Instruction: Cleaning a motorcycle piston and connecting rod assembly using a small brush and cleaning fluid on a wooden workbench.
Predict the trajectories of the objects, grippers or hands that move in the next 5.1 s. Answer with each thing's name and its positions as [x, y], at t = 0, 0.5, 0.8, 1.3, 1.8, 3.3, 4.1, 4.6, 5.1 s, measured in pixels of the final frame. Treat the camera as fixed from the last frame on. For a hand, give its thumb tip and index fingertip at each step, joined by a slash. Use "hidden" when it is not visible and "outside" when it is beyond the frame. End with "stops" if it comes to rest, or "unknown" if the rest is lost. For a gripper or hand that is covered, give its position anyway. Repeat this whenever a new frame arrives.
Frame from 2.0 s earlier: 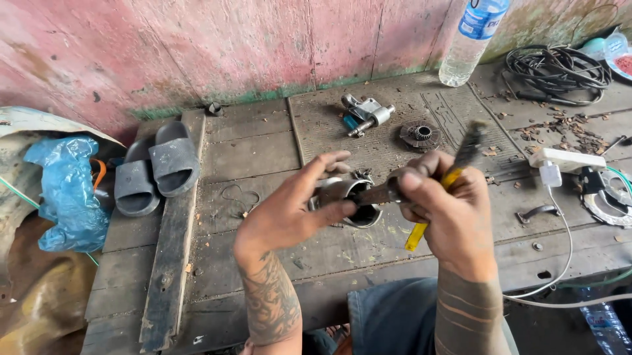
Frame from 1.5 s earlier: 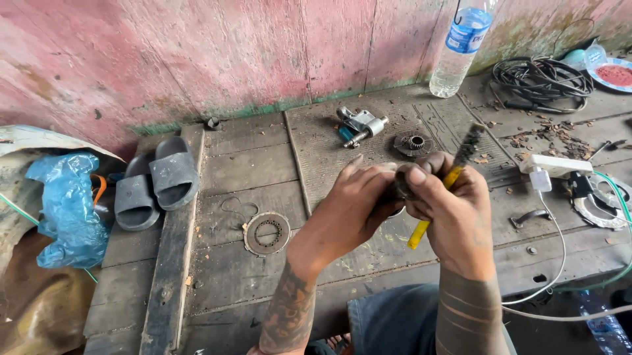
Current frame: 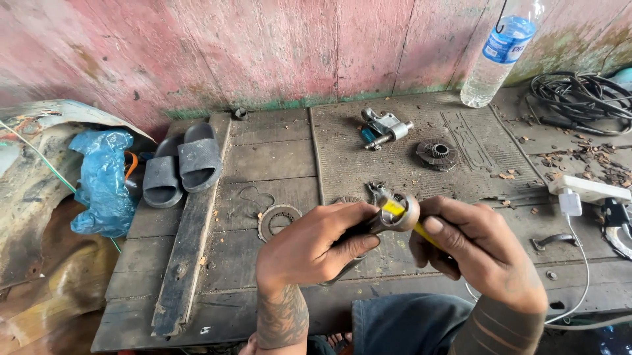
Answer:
piston and connecting rod assembly: [380, 222] [349, 179] [373, 192] [369, 184] [363, 205] [370, 222] [377, 221] [367, 207] [369, 226]
small yellow-handled wire brush: [420, 227] [436, 180] [414, 201] [417, 191] [424, 194] [413, 213] [424, 207] [442, 162] [477, 181]
left hand: [377, 241]/[383, 224] [349, 199]/[344, 196] [370, 213]/[367, 208] [369, 204]/[368, 193] [363, 217]/[367, 219] [358, 241]/[366, 208] [365, 243]/[372, 204] [357, 231]/[362, 194] [358, 238]/[365, 201]
right hand: [426, 221]/[410, 235] [431, 193]/[435, 186] [399, 207]/[404, 195] [392, 195]/[404, 180] [399, 194]/[411, 185] [419, 208]/[420, 203] [419, 212]/[435, 197] [441, 161]/[464, 164] [494, 173]/[493, 168]

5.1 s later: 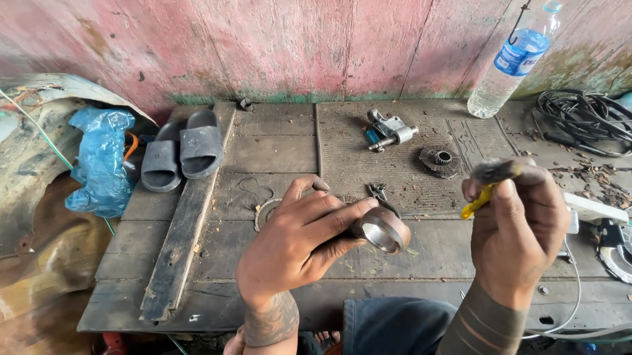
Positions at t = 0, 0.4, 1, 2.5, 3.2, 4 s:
piston and connecting rod assembly: [373, 230] [381, 228] [348, 220] [336, 279] [323, 292] [318, 284]
small yellow-handled wire brush: [486, 192] [480, 244] [462, 234] [406, 184] [382, 258] [381, 243]
left hand: [361, 240]/[371, 204] [368, 249]/[382, 207] [352, 238]/[356, 219] [338, 291]/[322, 254] [334, 297]/[300, 283] [319, 296]/[304, 286]
right hand: [505, 186]/[504, 180] [510, 222]/[433, 230] [531, 195]/[411, 225] [418, 163]/[393, 172] [351, 285]/[357, 246] [374, 245]/[373, 222]

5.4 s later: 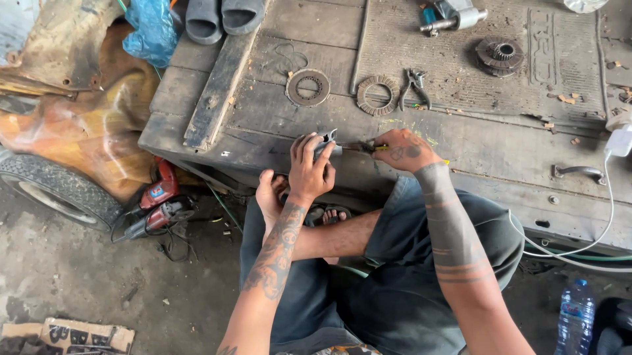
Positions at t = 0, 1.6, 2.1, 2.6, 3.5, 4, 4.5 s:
piston and connecting rod assembly: [336, 147] [344, 160] [344, 157] [348, 163] [348, 137] [351, 157] [351, 155]
small yellow-handled wire brush: [400, 153] [426, 137] [389, 145] [429, 141] [426, 145] hidden hidden
left hand: [325, 160]/[335, 143] [336, 170]/[346, 153] [340, 168]/[347, 153] [337, 168]/[345, 150] stops
right hand: [372, 156]/[372, 146] [401, 147]/[403, 139] [368, 159]/[371, 157] [403, 148]/[408, 145] [401, 145]/[409, 134] unknown

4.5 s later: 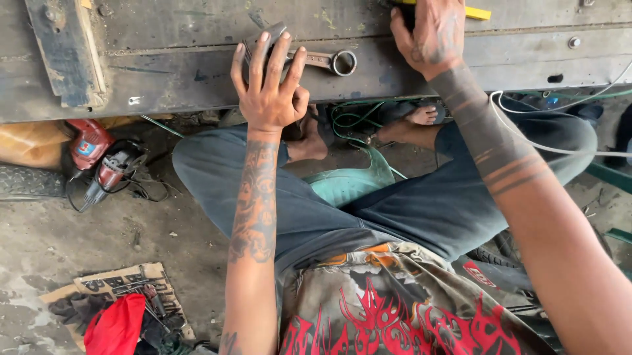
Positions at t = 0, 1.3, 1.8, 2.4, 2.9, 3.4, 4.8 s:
piston and connecting rod assembly: [310, 58] [317, 64] [321, 60] [315, 42] [289, 47] [292, 52] [287, 53]
small yellow-handled wire brush: hidden [461, 32] [369, 118] [337, 77] [325, 61] [321, 60] [315, 60]
left hand: [293, 78]/[305, 48] [314, 72]/[305, 55] [316, 69]/[306, 58] [311, 61]/[306, 37] [282, 78]/[280, 24] [282, 80]/[283, 36] [284, 79]/[275, 34]

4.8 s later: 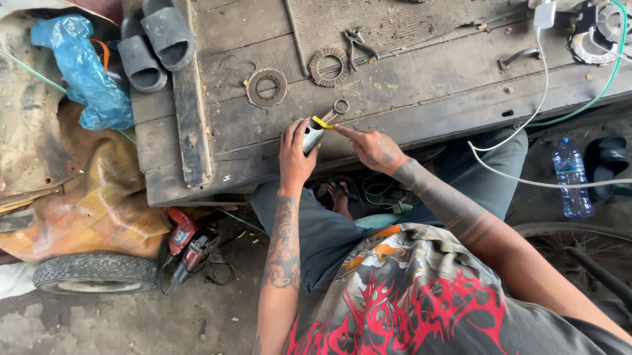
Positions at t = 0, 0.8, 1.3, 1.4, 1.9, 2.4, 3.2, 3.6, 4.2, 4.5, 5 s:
small yellow-handled wire brush: [334, 128] [344, 127] [346, 118] [336, 129] [340, 127] [347, 119] [349, 116] [338, 129] [340, 130] [344, 123] [338, 127]

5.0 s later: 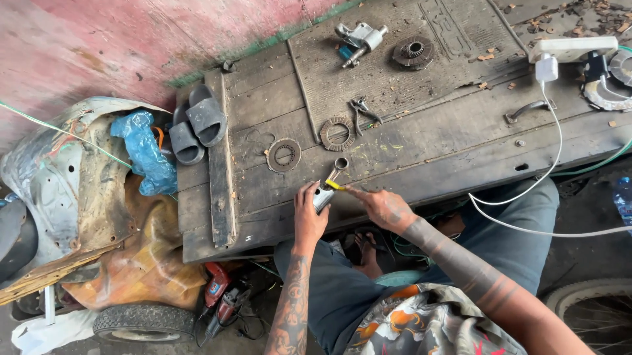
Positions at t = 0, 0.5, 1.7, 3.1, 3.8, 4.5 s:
small yellow-handled wire brush: [346, 189] [342, 184] [354, 176] [384, 196] [353, 174] [352, 173]
left hand: [329, 207]/[319, 183] [328, 207]/[318, 183] [329, 206]/[317, 183] [327, 201]/[313, 182] [324, 193]/[308, 191] [326, 191]/[307, 193]
right hand: [364, 200]/[350, 186] [362, 194]/[345, 182] [376, 184]/[356, 176] [401, 217]/[386, 194] [368, 192]/[353, 178] [368, 189]/[355, 177]

